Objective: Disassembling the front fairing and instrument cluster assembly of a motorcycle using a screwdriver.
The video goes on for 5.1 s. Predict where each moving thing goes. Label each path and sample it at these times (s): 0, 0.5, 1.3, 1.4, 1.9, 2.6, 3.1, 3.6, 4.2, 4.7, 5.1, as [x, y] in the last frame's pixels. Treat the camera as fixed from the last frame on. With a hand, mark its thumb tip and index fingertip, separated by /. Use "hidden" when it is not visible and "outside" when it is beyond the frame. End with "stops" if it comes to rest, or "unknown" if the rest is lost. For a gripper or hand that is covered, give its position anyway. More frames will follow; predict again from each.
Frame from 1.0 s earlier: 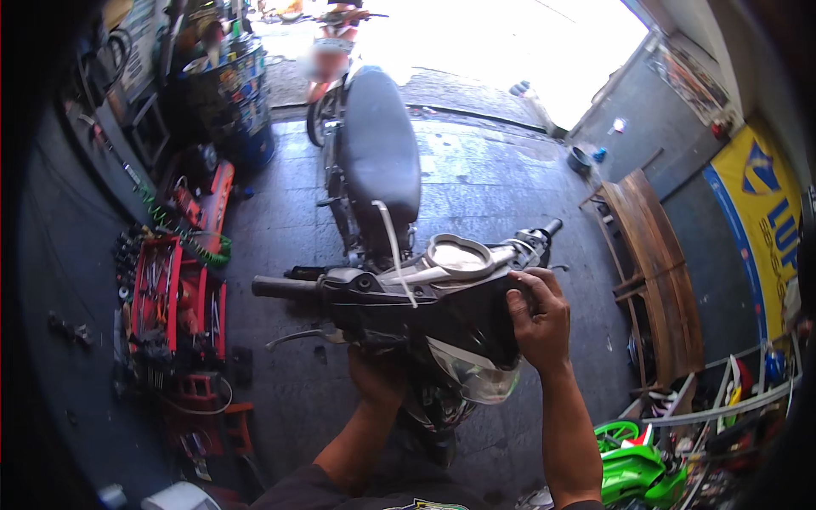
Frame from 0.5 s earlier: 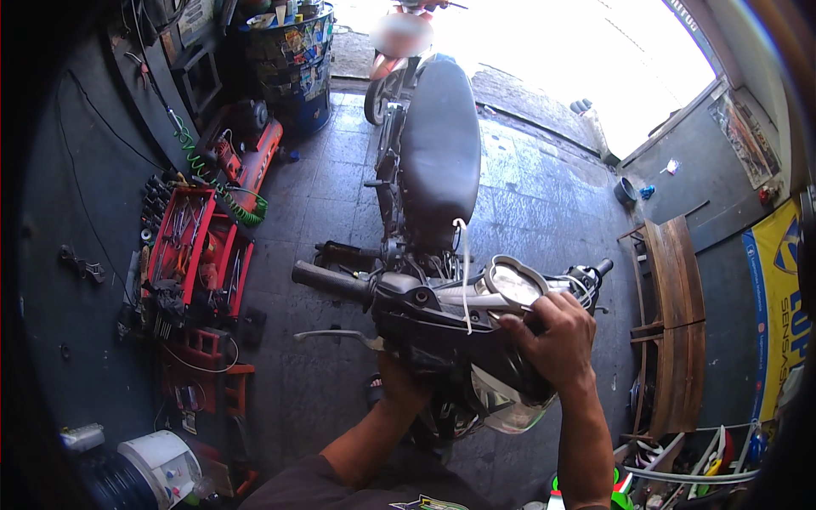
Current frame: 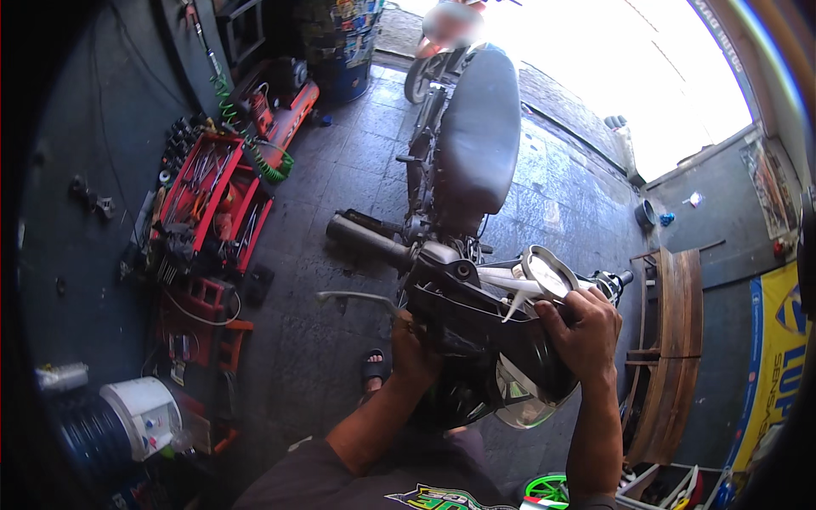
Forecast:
black headlight fairing: [495, 354] [501, 401] [550, 403] [554, 404] [530, 400] [533, 408] [534, 397] [495, 424] [534, 426] [518, 438] [514, 438]
long white zip tie: [604, 283] [604, 283] [604, 283] [627, 362] [556, 328] [556, 328] [556, 328] [556, 328] [556, 328] [589, 314] [602, 265]
left hand: [413, 302]/[444, 288] [408, 381]/[435, 393] [487, 448]/[500, 439] [489, 451]/[502, 441] [479, 444]/[478, 421] [493, 427]/[491, 417] [502, 396]/[500, 391] [414, 419]/[406, 412] [451, 420]/[449, 414] [477, 420]/[473, 417] [475, 421]/[471, 414]
right hand: [537, 307]/[564, 314] [539, 381]/[574, 379] [591, 420]/[599, 429] [643, 424]/[626, 430] [579, 329]/[561, 326] [600, 322]/[579, 327] [601, 344]/[581, 340] [556, 397]/[530, 404] [618, 374]/[610, 368] [592, 325]/[591, 329] [532, 426]/[537, 414]

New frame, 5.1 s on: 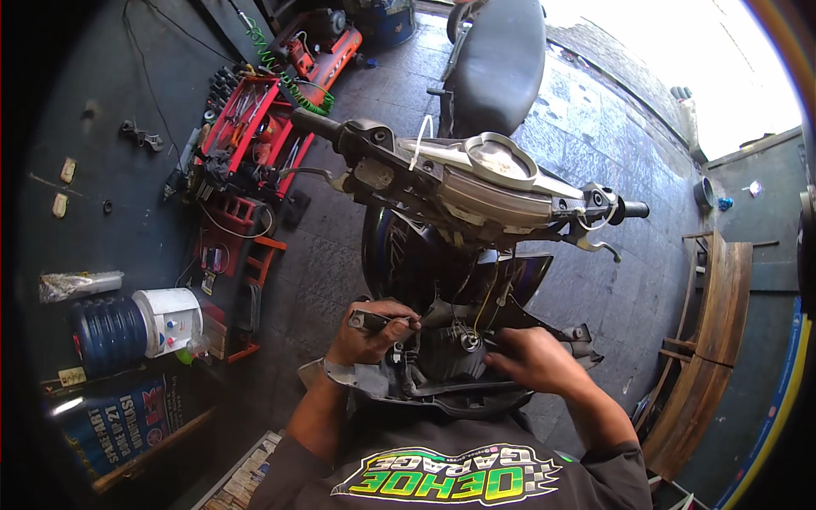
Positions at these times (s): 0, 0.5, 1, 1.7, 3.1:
black headlight fairing: [456, 363] [454, 357] [453, 355] [451, 356] [471, 388]
headlight socket with wires: [471, 340] [469, 329] [466, 326] [465, 324] [455, 302]
left hand: [409, 323]/[415, 319] [405, 311]/[414, 313] [411, 301]/[419, 305] [417, 297]/[423, 302] [446, 345]/[445, 352]
right hand: [490, 361]/[504, 350] [472, 342]/[485, 335] [478, 342]/[482, 329] [473, 341]/[477, 324] [482, 397]/[479, 372]

